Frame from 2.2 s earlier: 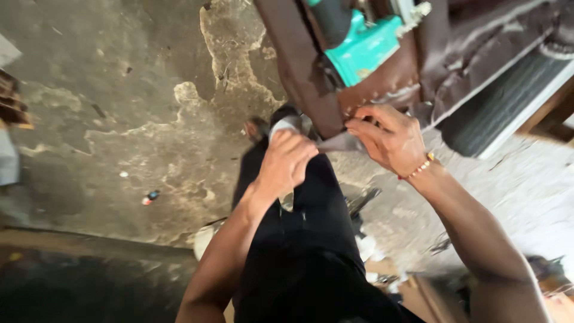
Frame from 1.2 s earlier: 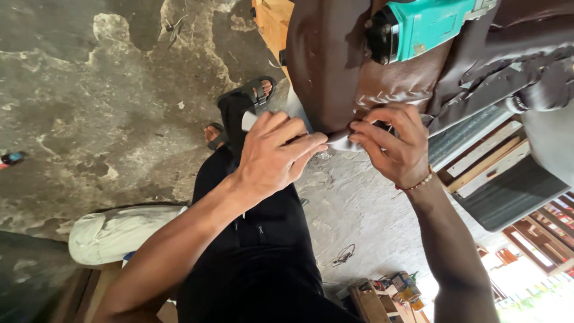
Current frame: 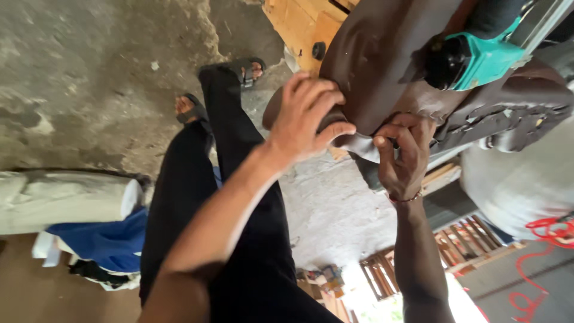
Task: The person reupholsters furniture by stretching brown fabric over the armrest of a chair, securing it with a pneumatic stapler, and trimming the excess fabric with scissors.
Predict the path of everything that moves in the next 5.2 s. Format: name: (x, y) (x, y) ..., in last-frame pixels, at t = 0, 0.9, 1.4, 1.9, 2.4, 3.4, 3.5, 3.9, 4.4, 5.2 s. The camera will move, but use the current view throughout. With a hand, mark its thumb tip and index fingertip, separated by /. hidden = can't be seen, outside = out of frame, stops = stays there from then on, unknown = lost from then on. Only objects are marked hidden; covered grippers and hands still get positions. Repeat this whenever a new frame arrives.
brown faux-leather upholstery fabric: (332, 130) (331, 115) (338, 114) (337, 108) (328, 118) (327, 110) (322, 107) (314, 87) (328, 95) (313, 93)
left hand: (349, 130)/(340, 103) (371, 62)/(347, 86) (367, 48)/(351, 70) (360, 34)/(344, 62) (364, 35)/(352, 58) (405, 12)/(394, 11) (402, 6)/(390, 8) (298, 60)/(285, 53) (316, 55)/(313, 56) (296, 24)/(311, 28)
right hand: (375, 135)/(379, 135) (375, 141)/(382, 141) (377, 137)/(388, 135) (380, 130)/(387, 129) (366, 119)/(346, 109) (352, 116)/(347, 100) (349, 115)/(345, 99) (346, 110)/(345, 95) (357, 111)/(358, 98) (356, 111)/(358, 100)

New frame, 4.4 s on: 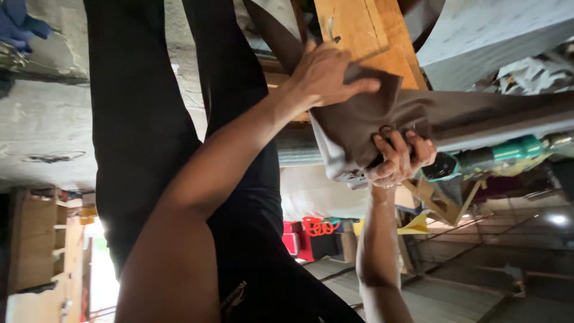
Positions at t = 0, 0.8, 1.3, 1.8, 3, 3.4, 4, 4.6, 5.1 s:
brown faux-leather upholstery fabric: (354, 115) (356, 109) (354, 82) (355, 75) (355, 112) (350, 113) (344, 121) (347, 132) (360, 157)
left hand: (376, 81)/(352, 62) (424, 75)/(398, 65) (432, 83)/(392, 100) (470, 77)/(427, 96) (452, 57)/(393, 62) (433, 32)/(385, 54) (424, 27)/(390, 43) (413, 146)/(412, 123) (389, 166)/(349, 133)
right hand: (391, 161)/(375, 139) (388, 158)/(373, 140) (388, 156)/(376, 141) (388, 158)/(376, 142) (378, 150)/(379, 144) (362, 142)/(405, 114) (365, 128)/(390, 110) (381, 126)/(405, 93) (373, 182)/(375, 182)

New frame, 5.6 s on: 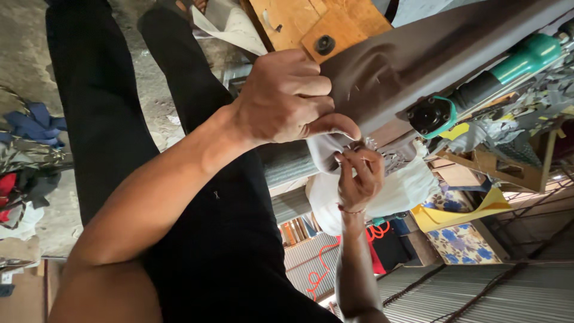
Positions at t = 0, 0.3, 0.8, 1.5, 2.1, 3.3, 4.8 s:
brown faux-leather upholstery fabric: (325, 135) (321, 128) (313, 111) (312, 108) (305, 110) (319, 97) (312, 84)
left hand: (353, 140)/(302, 116) (364, 120)/(326, 101) (370, 65)/(316, 67) (359, 64)/(315, 70) (389, 40)/(345, 56) unknown
right hand: (339, 154)/(346, 153) (344, 153)/(346, 152) (347, 148)/(349, 151) (347, 145)/(357, 150) (320, 97)/(339, 83) (322, 81)/(327, 60) (346, 158)/(360, 149)

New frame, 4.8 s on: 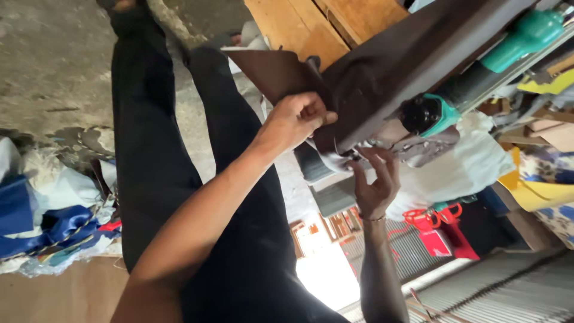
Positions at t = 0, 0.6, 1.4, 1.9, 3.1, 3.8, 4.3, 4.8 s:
brown faux-leather upholstery fabric: (305, 94) (312, 98) (311, 101) (308, 87) (314, 96) (319, 128) (314, 125) (315, 121)
left hand: (335, 115)/(319, 118) (332, 111)/(321, 114) (312, 111)/(305, 113) (328, 131)/(338, 110) (330, 134)/(324, 124) (320, 124)/(328, 122) (316, 106)/(321, 107) (303, 97)/(312, 95)
right hand: (350, 155)/(359, 147) (350, 147)/(356, 149) (347, 153)/(361, 159) (329, 146)/(347, 151) (292, 155)/(347, 152) (309, 134)/(343, 152) (320, 121)/(351, 155) (314, 112)/(339, 164)

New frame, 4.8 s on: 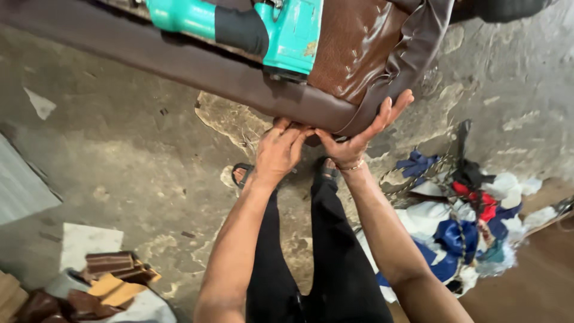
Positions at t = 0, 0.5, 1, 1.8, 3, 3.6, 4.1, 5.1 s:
brown faux-leather upholstery fabric: (327, 127) (324, 131) (320, 126) (323, 125) (332, 127) (343, 121) (345, 113) (330, 129)
teal pneumatic stapler: (251, 31) (251, 31) (217, 106) (296, 175) (287, 176) (322, 145) (358, 159) (319, 146)
left hand: (307, 133)/(306, 124) (297, 132)/(287, 126) (193, 106)/(206, 75) (301, 175)/(294, 163) (287, 177)/(283, 160) (324, 172)/(306, 166) (348, 181)/(339, 156) (330, 173)/(303, 162)
right hand: (315, 132)/(390, 102) (306, 129)/(379, 105) (303, 125)/(379, 108) (304, 130)/(375, 110) (299, 134)/(375, 110) (342, 131)/(359, 113) (357, 125)/(361, 113) (359, 132)/(368, 117)

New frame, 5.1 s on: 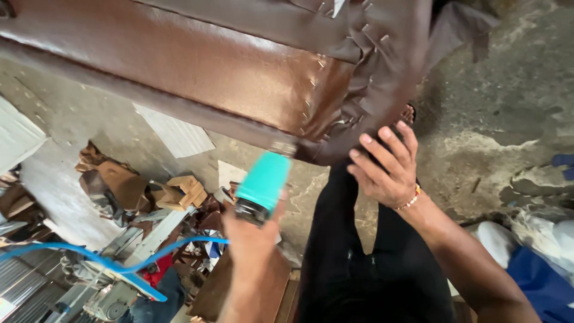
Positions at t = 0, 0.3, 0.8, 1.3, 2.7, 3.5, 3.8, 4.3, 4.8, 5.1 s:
brown faux-leather upholstery fabric: (341, 148) (341, 148) (361, 139) (356, 136) (363, 125) (363, 125) (363, 125) hidden hidden hidden
teal pneumatic stapler: (262, 187) (204, 143) (298, 164) (318, 148) (179, 55) (189, 44) (189, 44) (189, 44) (189, 44) hidden
black-handled scissors: (4, 9) (4, 9) (4, 9) (4, 9) (4, 9) (4, 9) (4, 9) outside outside outside
left hand: (284, 202)/(270, 189) (222, 157)/(199, 129) (298, 178)/(307, 141) (302, 159)/(320, 136) (193, 65)/(185, 30) (210, 169)/(215, 164) (224, 219)/(228, 214) (165, 186)/(174, 183) outside outside
right hand: (347, 163)/(352, 152) (331, 162)/(346, 133) (358, 142)/(372, 138) (357, 146)/(370, 143) (312, 86)/(366, 10) (300, 178)/(313, 166) (247, 176)/(261, 170) outside outside outside

